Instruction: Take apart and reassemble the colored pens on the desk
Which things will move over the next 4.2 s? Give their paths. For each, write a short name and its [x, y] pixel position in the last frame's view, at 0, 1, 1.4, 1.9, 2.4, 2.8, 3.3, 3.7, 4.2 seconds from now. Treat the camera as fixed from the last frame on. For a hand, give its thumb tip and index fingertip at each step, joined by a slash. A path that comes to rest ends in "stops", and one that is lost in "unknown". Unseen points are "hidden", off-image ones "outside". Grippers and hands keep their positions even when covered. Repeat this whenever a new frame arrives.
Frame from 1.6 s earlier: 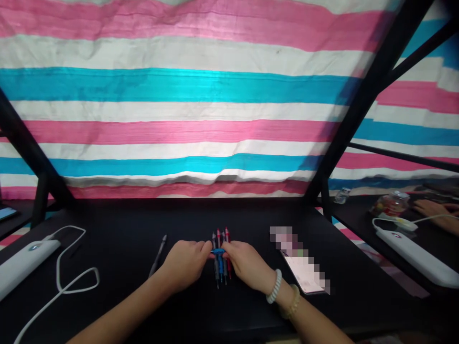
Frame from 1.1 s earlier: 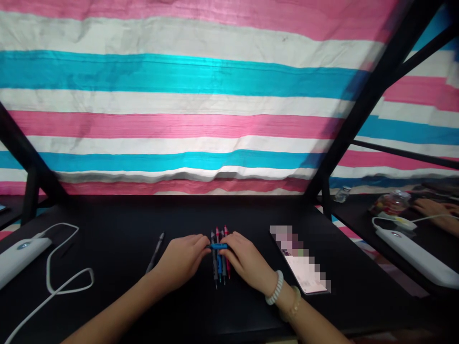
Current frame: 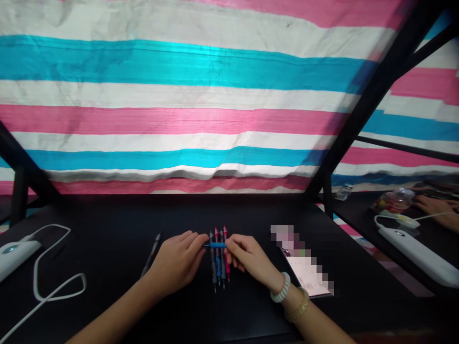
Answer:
blue pen with blue grip: [211, 246] [214, 246] [216, 242] [219, 237] [224, 229] [228, 226] [228, 227] [213, 235] [213, 245]
left hand: [204, 249]/[209, 241] [203, 245]/[208, 242] [187, 241]/[206, 238] [193, 232]/[203, 232] [192, 227]/[200, 221] [193, 230]/[201, 223] [191, 231]/[187, 218] [192, 236]/[188, 226] [201, 248]/[198, 237]
right hand: [224, 239]/[226, 252] [224, 253]/[223, 249] [228, 248]/[227, 245] [234, 245]/[234, 241] [234, 233]/[231, 235] [240, 231]/[233, 225] [245, 229]/[245, 229] [245, 235]/[245, 234] [235, 247]/[235, 242]

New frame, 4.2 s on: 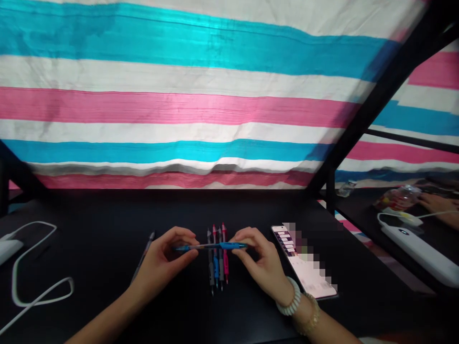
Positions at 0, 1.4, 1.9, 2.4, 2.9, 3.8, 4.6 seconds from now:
blue pen with blue grip: [211, 247] [208, 249] [207, 250] [207, 253] [200, 245] [162, 251] [151, 250]
left hand: [198, 249]/[194, 238] [199, 251]/[195, 244] [200, 250]/[196, 246] [195, 251]/[198, 260] [191, 237]/[179, 215] [171, 220]/[167, 207] [165, 219]/[163, 211]
right hand: [235, 248]/[235, 243] [231, 250]/[228, 241] [230, 253]/[228, 255] [229, 255]/[235, 271] [219, 266]/[221, 268] [231, 249]/[225, 247] [231, 249]/[226, 247]

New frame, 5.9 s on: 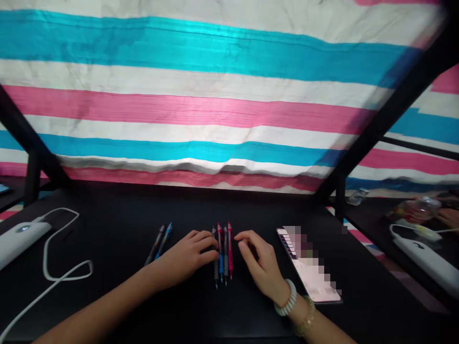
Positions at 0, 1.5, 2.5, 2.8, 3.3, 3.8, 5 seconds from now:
clear pen with gray grip: [216, 257] [211, 270] [213, 250] [212, 243] [212, 252] [210, 247] [210, 242]
left hand: [211, 261]/[222, 261] [204, 260]/[217, 267] [192, 245]/[212, 245] [197, 243]/[211, 238] [201, 252]/[204, 253] [202, 246]/[203, 253] [200, 244]/[205, 243]
right hand: [241, 241]/[236, 241] [336, 291]/[324, 296] [301, 254]/[290, 240] [221, 248]/[221, 261] [226, 254]/[224, 261] [223, 249]/[220, 252] [222, 242]/[225, 242]

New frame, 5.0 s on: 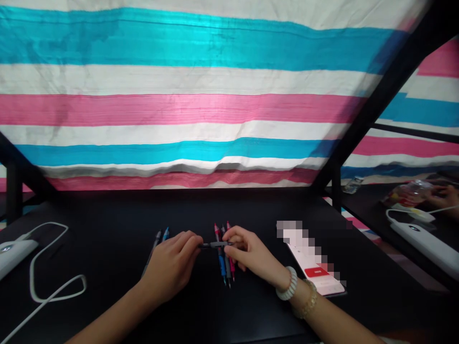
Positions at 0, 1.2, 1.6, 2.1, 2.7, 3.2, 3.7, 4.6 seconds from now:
clear pen with gray grip: [209, 246] [213, 238] [220, 231] [225, 228] [210, 236] [206, 242] [206, 239] [204, 238]
left hand: [198, 249]/[204, 246] [190, 239]/[203, 235] [191, 235]/[196, 229] [191, 232]/[189, 222] [196, 239]/[191, 226] [199, 243]/[196, 235] [198, 241]/[194, 234] [196, 238]/[190, 229]
right hand: [221, 245]/[224, 244] [229, 240]/[229, 240] [237, 237]/[234, 234] [243, 232]/[241, 231] [233, 237]/[232, 232] [228, 238]/[226, 250] [228, 239]/[227, 242] [228, 242]/[228, 245]

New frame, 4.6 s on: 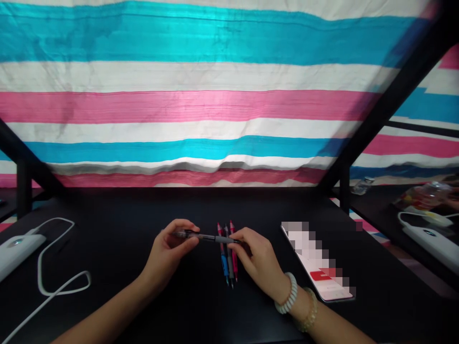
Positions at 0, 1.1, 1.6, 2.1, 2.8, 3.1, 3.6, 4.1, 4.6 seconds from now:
clear pen with gray grip: [207, 237] [202, 254] [203, 251] [197, 255] [182, 250] [177, 247] [173, 252] [172, 250] [163, 257]
left hand: [199, 237]/[193, 228] [202, 252]/[196, 251] [200, 247]/[198, 240] [200, 236]/[191, 211] [188, 225]/[182, 207] [186, 222]/[180, 205] [185, 225]/[181, 208] [182, 228]/[180, 213] [176, 229]/[180, 222]
right hand: [231, 242]/[231, 245] [220, 256]/[235, 276] [222, 254]/[227, 282] [227, 241]/[219, 250] [230, 239]/[225, 245] [231, 237]/[226, 243] [231, 236]/[226, 242] [232, 237]/[227, 241] [234, 235]/[228, 238]

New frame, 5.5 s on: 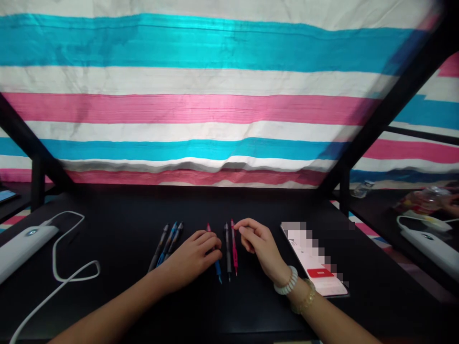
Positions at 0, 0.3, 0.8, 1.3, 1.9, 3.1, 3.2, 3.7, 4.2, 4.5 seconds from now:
pink pen with blue grip: [215, 254] [221, 252] [215, 248] [215, 242] [216, 241] [214, 240] [215, 240] [219, 236] [229, 227] [231, 224]
left hand: [217, 257]/[222, 257] [212, 254]/[224, 252] [208, 250]/[205, 255] [209, 244]/[214, 238] [208, 244]/[215, 235] [205, 244]/[211, 239] [206, 244]/[211, 240] [197, 236]/[207, 232] [200, 232]/[203, 224] [202, 230]/[204, 224]
right hand: [239, 226]/[235, 230] [226, 244]/[228, 258] [224, 250]/[221, 255] [228, 240]/[228, 250] [227, 243]/[229, 245] [227, 240]/[229, 248] [226, 243]/[228, 241] [231, 240]/[232, 239] [241, 231]/[242, 231] [243, 229]/[245, 229]

